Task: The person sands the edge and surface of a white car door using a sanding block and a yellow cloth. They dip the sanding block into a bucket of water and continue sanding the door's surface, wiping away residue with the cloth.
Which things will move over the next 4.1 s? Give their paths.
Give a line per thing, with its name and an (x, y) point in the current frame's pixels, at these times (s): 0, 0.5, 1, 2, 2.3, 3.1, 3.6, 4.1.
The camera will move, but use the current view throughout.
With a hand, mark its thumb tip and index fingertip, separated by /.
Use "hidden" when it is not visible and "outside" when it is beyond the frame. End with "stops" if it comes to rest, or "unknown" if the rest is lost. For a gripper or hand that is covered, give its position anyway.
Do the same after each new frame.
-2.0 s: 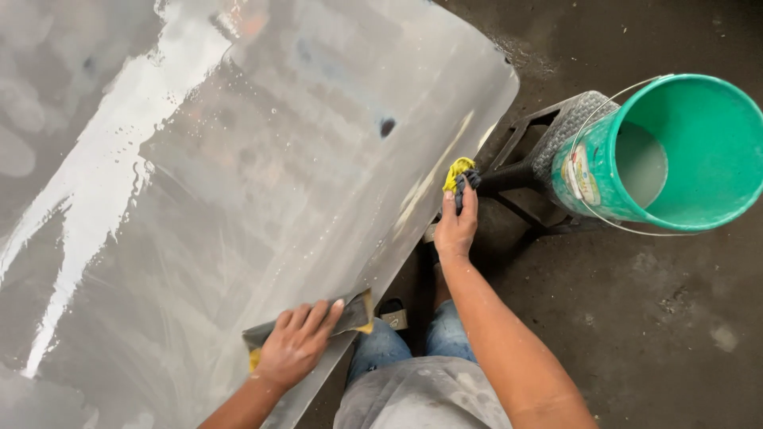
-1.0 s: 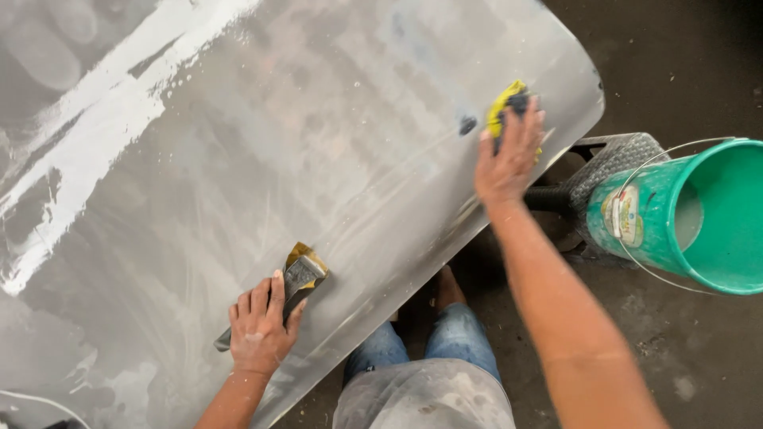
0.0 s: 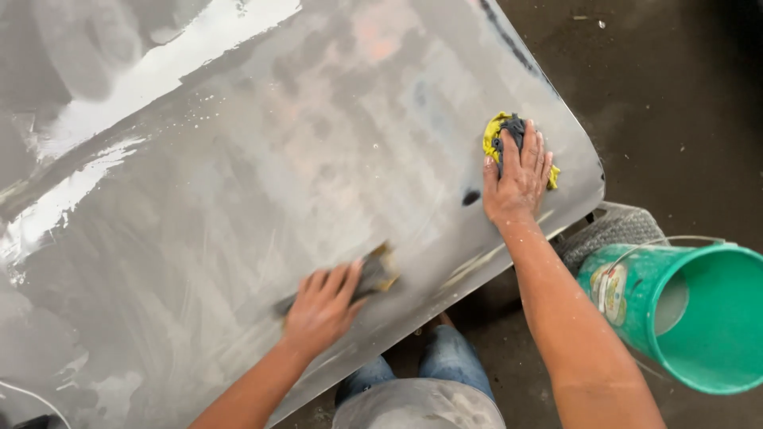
sanding block wrapped in dark sandpaper: (340, 286) (369, 108) (350, 225) (355, 92) (343, 178) (301, 185) (242, 96) (220, 349)
yellow and gray cloth: (508, 139) (494, 127) (488, 116) (445, 108) (447, 109) (428, 98) (428, 101) (390, 140)
left hand: (359, 305)/(355, 260) (398, 116)/(380, 72) (372, 238)/(363, 200) (385, 100)/(366, 52) (366, 192)/(353, 145) (324, 197)/(307, 153) (272, 96)/(238, 53) (245, 357)/(227, 320)
right hand: (486, 161)/(504, 130) (463, 153)/(485, 115) (458, 144)/(479, 106) (423, 135)/(439, 96) (424, 136)/(441, 99) (407, 128)/(420, 89) (408, 127)/(422, 90) (373, 168)/(386, 133)

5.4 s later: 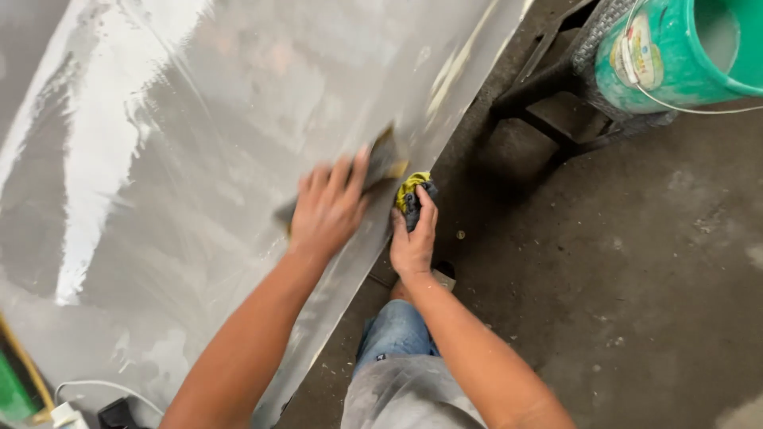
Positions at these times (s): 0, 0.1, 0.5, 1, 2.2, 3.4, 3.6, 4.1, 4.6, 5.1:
sanding block wrapped in dark sandpaper: (343, 185) (307, 263) (344, 191) (274, 330) (356, 151) (282, 284) (336, 163) (302, 273) (277, 332) (334, 205)
yellow and gray cloth: (415, 195) (415, 195) (407, 202) (407, 208) stops
left hand: (363, 200)/(361, 149) (326, 277)/(324, 233) (363, 204)/(359, 157) (293, 344)/(300, 307) (381, 161)/(377, 111) (299, 296)/(310, 261) (363, 174)/(347, 126) (327, 283)/(305, 247) (303, 329)/(277, 305) (359, 214)/(338, 173)
right hand: (397, 210)/(420, 188) (396, 210)/(420, 186) (389, 219)/(411, 196) (389, 218)/(411, 199) (385, 220)/(406, 203) stops

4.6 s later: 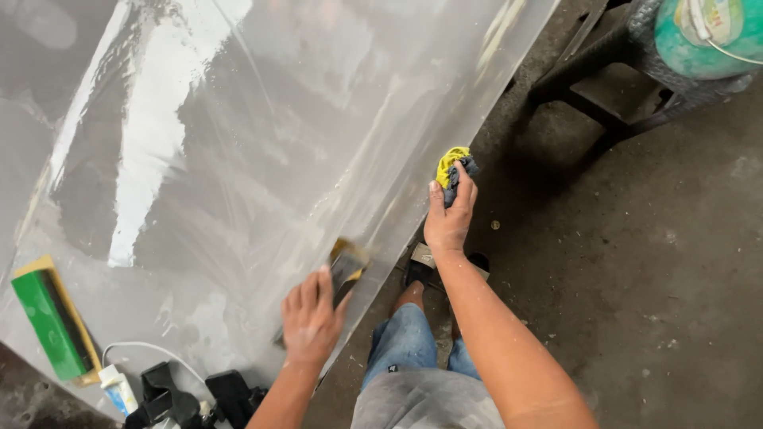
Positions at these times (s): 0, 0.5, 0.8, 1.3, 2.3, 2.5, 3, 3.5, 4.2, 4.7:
sanding block wrapped in dark sandpaper: (322, 294) (384, 162) (332, 278) (335, 236) (342, 283) (419, 155) (360, 308) (495, 272) (475, 284) (425, 234)
yellow and gray cloth: (455, 172) (453, 173) (455, 170) (456, 170) (454, 196) (451, 223) (455, 247) (478, 236) (447, 260) (336, 222)
left hand: (347, 295)/(324, 266) (409, 174)/(391, 125) (353, 285)/(338, 249) (362, 243)/(338, 201) (354, 288)/(370, 252) (433, 153)/(450, 114) (382, 322)/(376, 280) (476, 271)/(471, 228) (461, 271)/(457, 245) (330, 219)/(306, 196)
right hand: (433, 182)/(457, 162) (433, 185)/(454, 165) (432, 183)/(454, 164) (433, 182)/(457, 162) (445, 198)/(452, 185) (455, 218)/(453, 207) (461, 240)/(459, 229) (506, 262)/(489, 238) (484, 272)/(499, 228) (421, 214)/(445, 196)

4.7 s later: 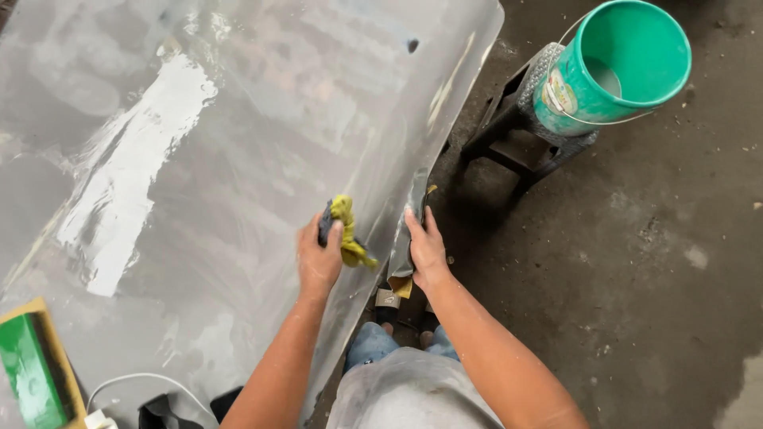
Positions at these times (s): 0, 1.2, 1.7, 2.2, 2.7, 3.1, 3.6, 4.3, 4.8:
sanding block wrapped in dark sandpaper: (409, 231) (390, 252) (431, 174) (405, 224) (386, 247) (411, 204) (426, 184) (402, 223) (425, 182)
yellow and gray cloth: (341, 229) (311, 184) (328, 151) stops
left hand: (338, 225)/(316, 211) (342, 200)/(326, 171) (359, 166)/(343, 138) stops
right hand: (408, 212)/(419, 206) (378, 253)/(411, 237) (418, 172)/(450, 158) (395, 217)/(429, 203) (384, 242)/(415, 222) (396, 202)/(431, 185) (415, 176)/(451, 164) (386, 222)/(423, 204) (413, 178)/(450, 163)

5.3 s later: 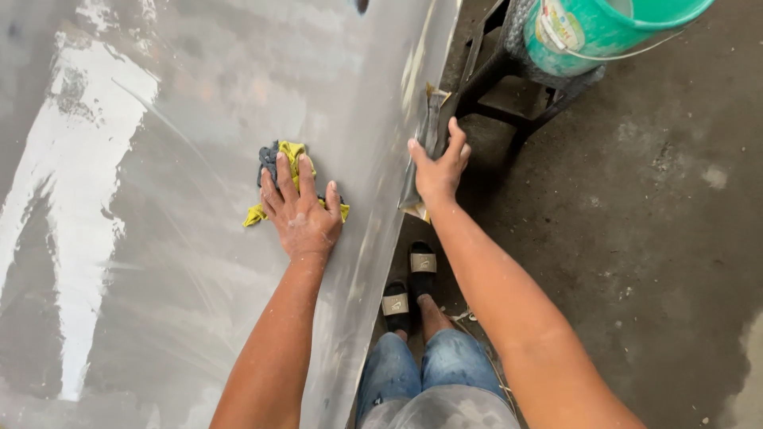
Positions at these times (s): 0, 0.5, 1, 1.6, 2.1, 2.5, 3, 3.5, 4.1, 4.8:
sanding block wrapped in dark sandpaper: (426, 153) (408, 190) (380, 267) (375, 284) (381, 272) (424, 161) (406, 205) (377, 298) (382, 290) (393, 233)
yellow and gray cloth: (286, 175) (289, 172) (287, 174) (288, 173) (289, 173) (286, 177) (288, 174) (288, 171) (290, 176) (342, 108)
left hand: (332, 183)/(304, 154) (333, 185)/(306, 156) (332, 187)/(304, 159) (331, 186)/(305, 158) (332, 185)/(304, 156) (331, 185)/(303, 157) (332, 186)/(305, 159) (332, 185)/(304, 157) (333, 185)/(306, 159) (375, 133)/(366, 97)
right hand: (411, 147)/(454, 122) (393, 189)/(436, 159) (367, 275)/(406, 244) (359, 292)/(398, 258) (365, 280)/(406, 248) (407, 152)/(450, 128) (392, 202)/(431, 174) (359, 307)/(397, 274) (367, 291)/(406, 261) (377, 234)/(416, 202)

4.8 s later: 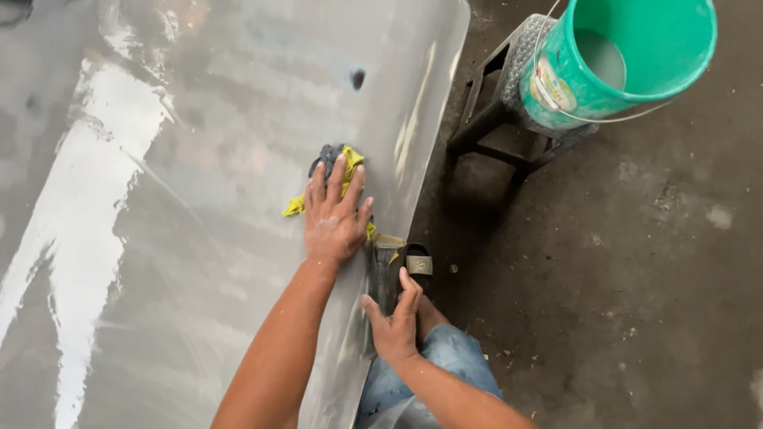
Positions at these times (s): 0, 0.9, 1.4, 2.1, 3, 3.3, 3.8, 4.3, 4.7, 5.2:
sanding block wrapped in dark sandpaper: (384, 294) (448, 87) (423, 147) (442, 110) (458, 63) (434, 122) (421, 170) (456, 75) (458, 63) (430, 141)
yellow and gray cloth: (335, 179) (363, 95) stops
left hand: (367, 201)/(359, 169) (393, 124)/(389, 93) stops
right hand: (368, 294)/(407, 264) (437, 78)/(479, 51) (411, 150)/(450, 120) (429, 102)/(471, 74) (443, 53)/(485, 24) (422, 131)/(459, 96) (408, 178)/(444, 144) (438, 67)/(483, 37) (442, 58)/(482, 26) (417, 146)/(453, 114)

